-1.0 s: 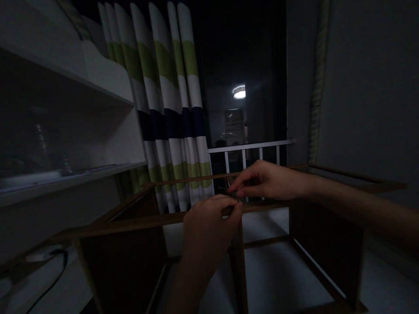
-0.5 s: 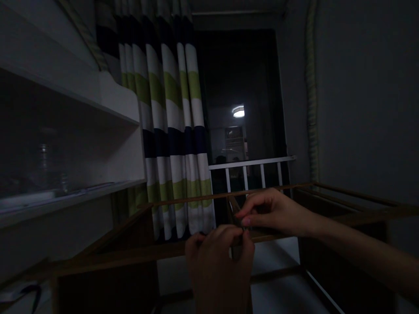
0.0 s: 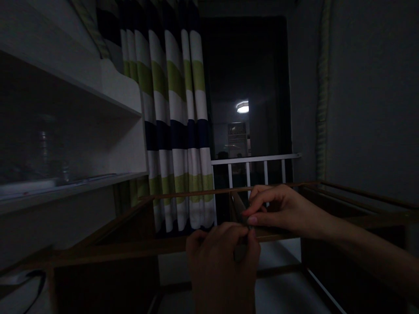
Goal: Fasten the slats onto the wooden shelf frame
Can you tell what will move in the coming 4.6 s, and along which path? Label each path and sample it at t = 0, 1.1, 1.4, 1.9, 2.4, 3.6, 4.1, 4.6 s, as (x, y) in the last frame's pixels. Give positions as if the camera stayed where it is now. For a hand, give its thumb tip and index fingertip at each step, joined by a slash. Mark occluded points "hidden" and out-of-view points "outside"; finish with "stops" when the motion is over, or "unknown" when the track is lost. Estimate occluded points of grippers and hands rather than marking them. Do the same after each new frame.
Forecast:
small metal hex key: (247, 222) hidden hidden hidden hidden (264, 235) (222, 217) (232, 220)
right hand: (248, 222)/(246, 219) (270, 280)/(280, 268) (253, 265)/(253, 245) (251, 267)/(245, 246) (270, 267)/(268, 254) (269, 260)/(252, 250) (223, 224)/(227, 221) (218, 216)/(224, 216)

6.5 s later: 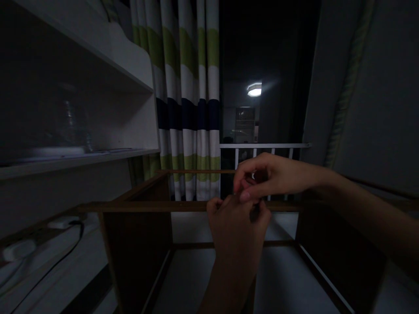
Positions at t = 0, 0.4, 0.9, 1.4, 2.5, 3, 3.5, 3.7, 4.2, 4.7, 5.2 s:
small metal hex key: (253, 178) (234, 188) (261, 193) (278, 217) (260, 190) (250, 189) (277, 213) (265, 205) (244, 191) (271, 200) (258, 197)
right hand: (242, 202)/(238, 196) (236, 194)/(229, 193) (267, 184)/(263, 188) (295, 230)/(278, 227) (235, 186)/(236, 186) (242, 185)/(246, 190) (288, 218)/(293, 226) (263, 212)/(260, 224) (255, 181)/(249, 194) (274, 182)/(279, 199) unknown

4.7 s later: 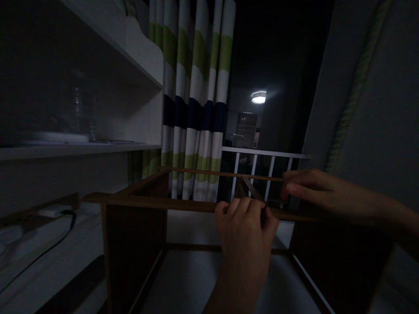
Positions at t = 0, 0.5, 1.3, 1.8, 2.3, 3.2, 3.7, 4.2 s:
small metal hex key: (278, 206) (265, 202) (246, 196) (271, 204) (262, 199) (247, 190) (272, 205) hidden
left hand: (264, 210)/(266, 213) (264, 212)/(265, 215) (265, 210)/(266, 213) (264, 210)/(266, 212) (266, 214)/(266, 215) (266, 211)/(266, 214) (264, 212)/(267, 213) (260, 220)/(268, 213)

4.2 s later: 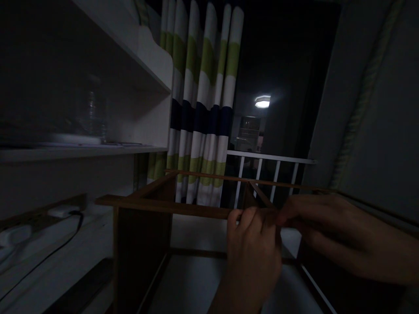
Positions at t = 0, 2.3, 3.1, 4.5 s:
small metal hex key: hidden hidden (270, 212) (256, 204)
left hand: (273, 228)/(281, 221) (278, 227)/(278, 220) (278, 230)/(276, 233) (280, 238)/(274, 235)

